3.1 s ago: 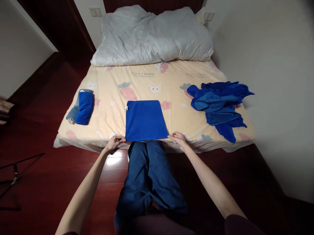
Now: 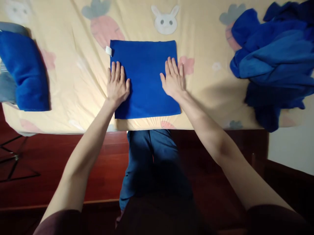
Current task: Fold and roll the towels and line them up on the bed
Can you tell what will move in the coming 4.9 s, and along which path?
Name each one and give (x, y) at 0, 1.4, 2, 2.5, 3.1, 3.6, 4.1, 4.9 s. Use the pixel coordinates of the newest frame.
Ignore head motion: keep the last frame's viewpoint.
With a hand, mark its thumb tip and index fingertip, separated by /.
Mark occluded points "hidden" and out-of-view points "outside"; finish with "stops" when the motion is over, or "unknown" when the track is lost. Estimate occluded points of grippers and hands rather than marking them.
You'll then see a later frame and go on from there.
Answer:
royal blue towel with white tag: (145, 79) (145, 80) (146, 80) (145, 86) (145, 87) (144, 86) (145, 88) (145, 90)
left hand: (135, 81)/(132, 65) (120, 117)/(125, 111) (116, 114)/(120, 110) (115, 110)/(116, 112) (116, 109)/(116, 113) (116, 109)/(116, 113) (114, 111)/(114, 110) (116, 117)/(120, 113)
right hand: (158, 75)/(162, 61) (179, 114)/(170, 107) (180, 109)/(176, 106) (180, 105)/(178, 108) (180, 102)/(179, 109) (178, 103)/(177, 106) (180, 103)/(179, 103) (183, 108)/(176, 106)

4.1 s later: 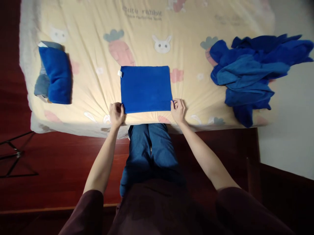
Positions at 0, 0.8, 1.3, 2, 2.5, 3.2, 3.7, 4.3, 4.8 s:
left hand: (122, 105)/(121, 105) (122, 110)/(126, 108) (130, 115)/(132, 106) (124, 109)/(125, 102) (122, 108)/(123, 103) (119, 107)/(119, 108) (119, 107)/(119, 110) (121, 108)/(119, 113) (121, 108)/(120, 104)
right hand: (172, 101)/(172, 101) (175, 104)/(170, 103) (167, 112)/(163, 104) (172, 106)/(168, 100) (173, 105)/(169, 100) (171, 102)/(171, 106) (171, 102)/(172, 106) (171, 103)/(173, 108) (174, 103)/(172, 102)

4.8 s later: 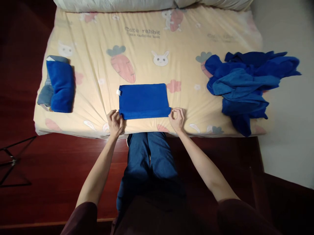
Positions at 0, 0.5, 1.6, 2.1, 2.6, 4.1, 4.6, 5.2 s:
royal blue towel with white tag: (144, 102) (144, 101) (144, 102) (144, 106) (143, 106) (142, 106) (145, 110) (144, 112)
left hand: (121, 117)/(120, 113) (125, 118)/(126, 111) (119, 113)/(118, 109) (118, 114)/(116, 113) (117, 114)/(116, 114) (123, 118)/(124, 110) (120, 114)/(118, 110) unknown
right hand: (173, 112)/(171, 112) (170, 113)/(165, 109) (169, 113)/(168, 109) (170, 112)/(170, 109) (169, 112)/(169, 111) (169, 114)/(164, 108) (171, 112)/(170, 107) (170, 110)/(169, 108)

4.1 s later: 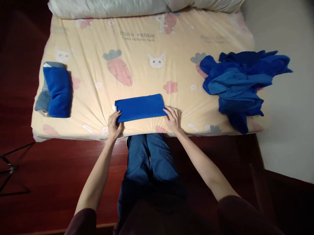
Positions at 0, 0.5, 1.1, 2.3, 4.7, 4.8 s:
royal blue towel with white tag: (140, 108) (143, 112) (142, 114) (142, 121) (53, 94) (52, 90)
right hand: (166, 115)/(162, 110) (169, 113)/(167, 108) (168, 111)/(167, 109) (150, 125)/(147, 116) (62, 114)/(71, 105) (65, 118)/(78, 96)

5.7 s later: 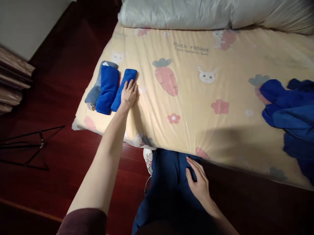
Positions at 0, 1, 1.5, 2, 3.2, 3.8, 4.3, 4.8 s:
long lighter blue towel: (296, 121) (296, 121) (296, 121) hidden (211, 157) (189, 157) (196, 155) (190, 154)
left hand: (138, 92)/(141, 85) (154, 216)/(155, 200) (167, 212)/(159, 190) (166, 212)/(158, 193) outside/(205, 225) (160, 218)/(155, 200) outside outside
right hand: (189, 172)/(187, 161) (204, 172)/(201, 162) (311, 152)/(309, 140) unknown

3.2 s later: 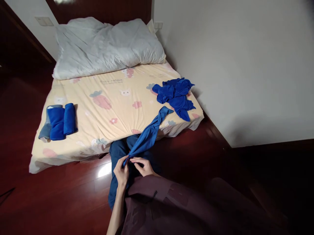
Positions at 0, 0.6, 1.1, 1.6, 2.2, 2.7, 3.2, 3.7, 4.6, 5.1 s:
long lighter blue towel: (149, 135) (139, 142) (139, 138) (136, 140) (131, 156) (121, 167) (126, 150) (133, 135) (139, 138) (118, 96)
left hand: (126, 161)/(128, 157) (105, 166)/(105, 165) (128, 161)/(126, 158) (121, 163)/(123, 158) (106, 183)/(109, 177) (73, 208)/(74, 188) (55, 181)/(61, 178) (65, 175)/(75, 167) (51, 157)/(60, 156) (14, 98)/(28, 96)
right hand: (135, 163)/(132, 162) (144, 145)/(148, 149) (126, 156)/(130, 158) (133, 152)/(129, 147) (146, 154)/(142, 154) (161, 153)/(158, 154) (165, 123)/(162, 124) (172, 117)/(170, 116) (175, 113)/(176, 112) (161, 82)/(160, 80)

